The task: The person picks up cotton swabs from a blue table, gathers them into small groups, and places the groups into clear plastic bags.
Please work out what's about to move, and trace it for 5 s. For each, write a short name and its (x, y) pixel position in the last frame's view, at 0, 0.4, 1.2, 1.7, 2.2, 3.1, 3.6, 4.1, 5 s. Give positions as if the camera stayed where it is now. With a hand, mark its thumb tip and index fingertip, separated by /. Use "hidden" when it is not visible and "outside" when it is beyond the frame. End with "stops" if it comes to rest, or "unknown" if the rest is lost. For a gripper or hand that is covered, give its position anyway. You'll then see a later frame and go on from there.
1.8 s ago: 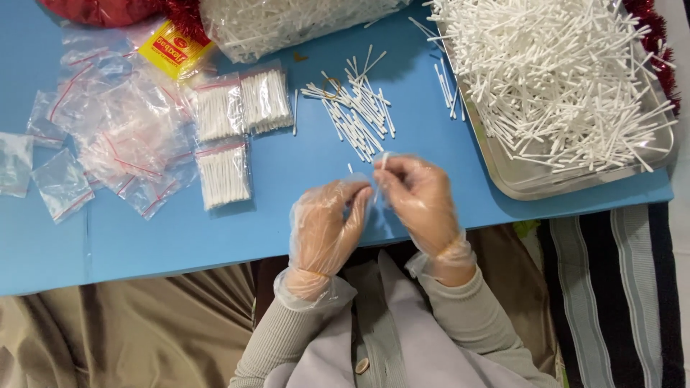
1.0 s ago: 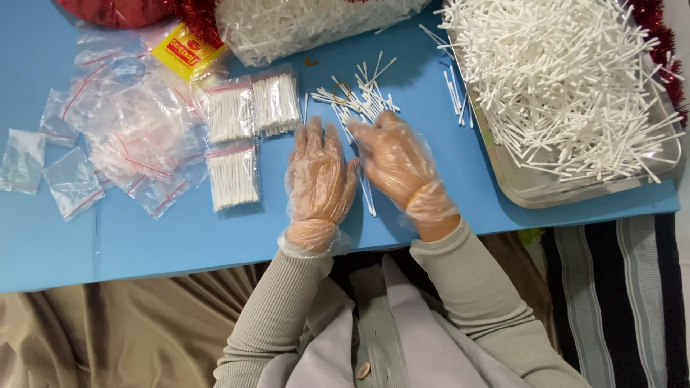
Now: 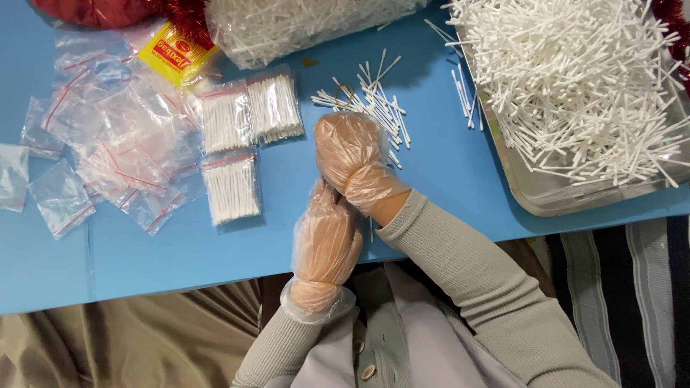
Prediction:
white cotton swab: hidden hidden (369, 194) (402, 185) (392, 204) (392, 204) hidden hidden hidden
white cotton swab: hidden hidden hidden hidden hidden (410, 153) (415, 187) (398, 197) hidden
left hand: (351, 211)/(351, 191) (352, 210)/(347, 193) (382, 200)/(386, 191) (369, 212)/(361, 205) (379, 201)/(369, 198) (396, 149)/(401, 126) (394, 180)/(388, 186) (391, 164)/(387, 164) (420, 181)/(420, 191)
right hand: (326, 151)/(327, 141) (321, 135)/(327, 126) (381, 214)/(390, 211) (407, 210)/(405, 200) (390, 192)/(390, 191) (418, 163)/(421, 170) (421, 154)/(422, 160) (408, 154)/(410, 154) (422, 168)/(422, 169)

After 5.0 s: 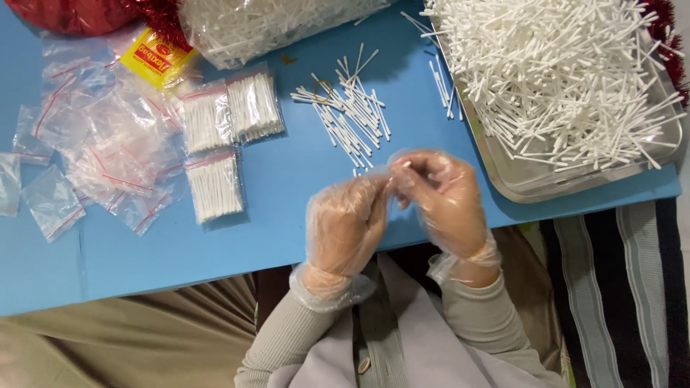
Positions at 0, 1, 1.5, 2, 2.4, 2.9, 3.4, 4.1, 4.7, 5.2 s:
white cotton swab: hidden hidden (372, 145) (388, 174) (366, 181) (373, 190) hidden hidden hidden hidden
left hand: (391, 177)/(391, 187) (361, 163)/(356, 142) (360, 159)/(354, 133) (380, 178)/(369, 191) (372, 201)/(365, 215) (359, 168)/(356, 169) (366, 163)/(364, 156) (378, 198)/(379, 207) (354, 178)/(355, 181) (358, 176)/(358, 159)
right hand: (394, 164)/(395, 166) (371, 151)/(377, 152) (383, 149)/(387, 154) (393, 176)/(399, 170) (363, 185)/(367, 180) (372, 158)/(375, 159) (378, 149)/(386, 159) (374, 176)/(370, 172) (380, 157)/(378, 160) (370, 155)/(381, 158)

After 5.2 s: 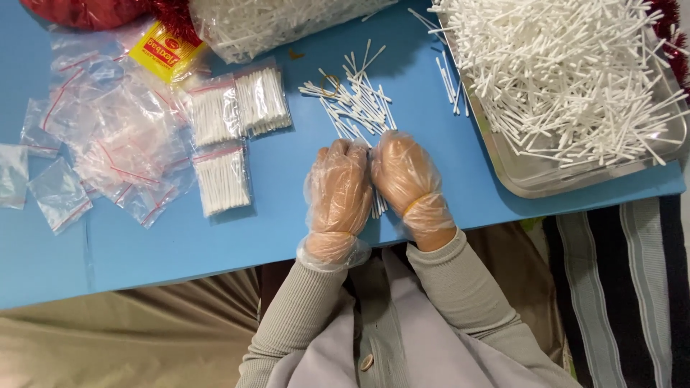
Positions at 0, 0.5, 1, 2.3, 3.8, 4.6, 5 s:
white cotton swab: hidden (384, 150) (387, 183) hidden hidden hidden hidden
white cotton swab: hidden hidden hidden hidden (366, 136) (370, 137) (388, 193)
left hand: (363, 174)/(363, 157) (369, 165)/(366, 145) (376, 189)/(374, 193) (362, 163)/(352, 154) (353, 196)/(354, 199) (356, 163)/(351, 159) (372, 190)/(366, 194)
right hand: (374, 153)/(385, 157) (402, 166)/(395, 175) (389, 186)/(391, 177) (367, 143)/(372, 141) (374, 177)/(385, 171) (389, 147)/(386, 153) (400, 185)/(406, 194)

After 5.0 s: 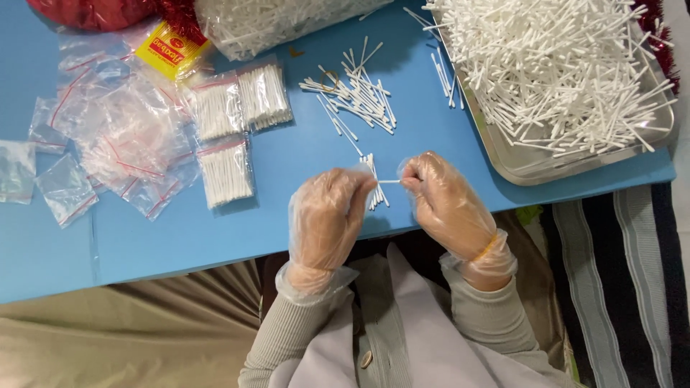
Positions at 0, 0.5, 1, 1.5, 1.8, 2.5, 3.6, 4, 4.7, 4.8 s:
white cotton swab: hidden hidden hidden hidden hidden (351, 116) (351, 116) (351, 116) (356, 133) (355, 143)
left hand: (375, 178)/(369, 181) (381, 196)/(372, 197) (369, 192)/(357, 188) (366, 154)/(355, 152) (360, 152)/(365, 129) (349, 139)/(348, 107) (361, 170)/(356, 166) (360, 144)/(352, 135) (342, 141)/(341, 115) (346, 144)/(345, 134)
right hand: (402, 174)/(407, 183) (392, 172)/(390, 167) (390, 155)/(385, 157) (388, 127)/(403, 110) (392, 128)/(394, 114) (378, 129)/(378, 136) (371, 157)/(380, 152) (368, 132)/(370, 126) (374, 132)/(369, 138) (376, 140)/(372, 145)

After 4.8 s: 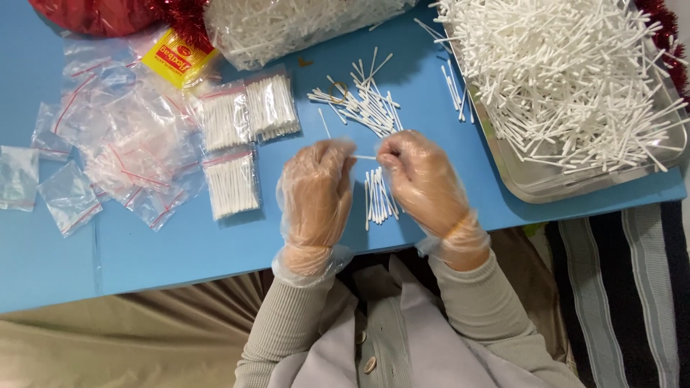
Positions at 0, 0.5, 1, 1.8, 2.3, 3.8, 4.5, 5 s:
white cotton swab: (363, 157) (386, 183) hidden hidden hidden hidden hidden hidden
white cotton swab: (325, 123) (325, 123) (325, 123) (320, 124) (334, 139) (407, 187) hidden hidden
left hand: (353, 156)/(352, 146) (381, 195)/(382, 192) (376, 192)/(369, 182) (326, 154)/(325, 157) (335, 149)/(329, 138) (369, 190)/(361, 191) (373, 199)/(369, 198) (381, 163)/(371, 153)
right hand: (383, 153)/(379, 157) (387, 179)/(397, 176) (395, 179)/(395, 177) (335, 138)/(349, 138) (370, 149)/(365, 159) (403, 156)/(401, 155) (399, 181)/(394, 173) (408, 146)/(411, 143)

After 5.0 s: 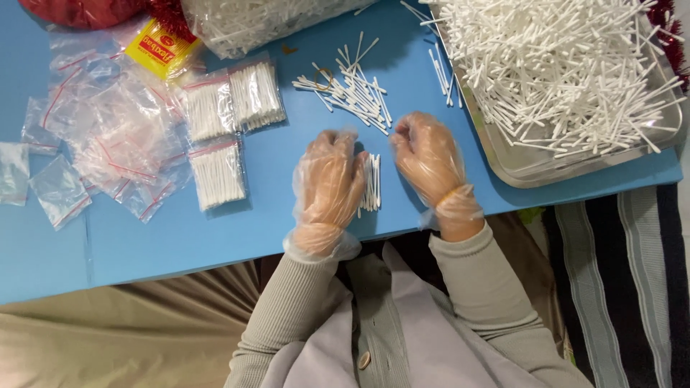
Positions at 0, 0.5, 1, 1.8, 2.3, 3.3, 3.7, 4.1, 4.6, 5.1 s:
white cotton swab: hidden (380, 128) (391, 135) (378, 186) hidden hidden hidden hidden hidden hidden
white cotton swab: hidden hidden hidden hidden hidden (380, 145) (397, 150) (389, 174) (389, 174) hidden
white cotton swab: hidden hidden hidden (380, 112) (380, 112) (380, 112) (380, 112) (380, 112) (380, 112) (397, 131)
left hand: (364, 153)/(355, 144) (376, 145)/(371, 120) (377, 145)/(380, 149) (356, 186)/(349, 176) (365, 171)/(355, 163) (363, 124)/(363, 122) (378, 155)/(380, 166) (368, 173)/(364, 178) (381, 154)/(377, 159) (386, 152)/(378, 133)
right hand: (393, 137)/(397, 134) (389, 133)/(393, 138) (400, 129)/(402, 128) (401, 163)/(396, 167) (393, 155)/(392, 149) (389, 153)/(387, 155) (417, 138)/(418, 132) (392, 155)/(399, 145) (405, 139)/(419, 145) (414, 146)/(410, 152)

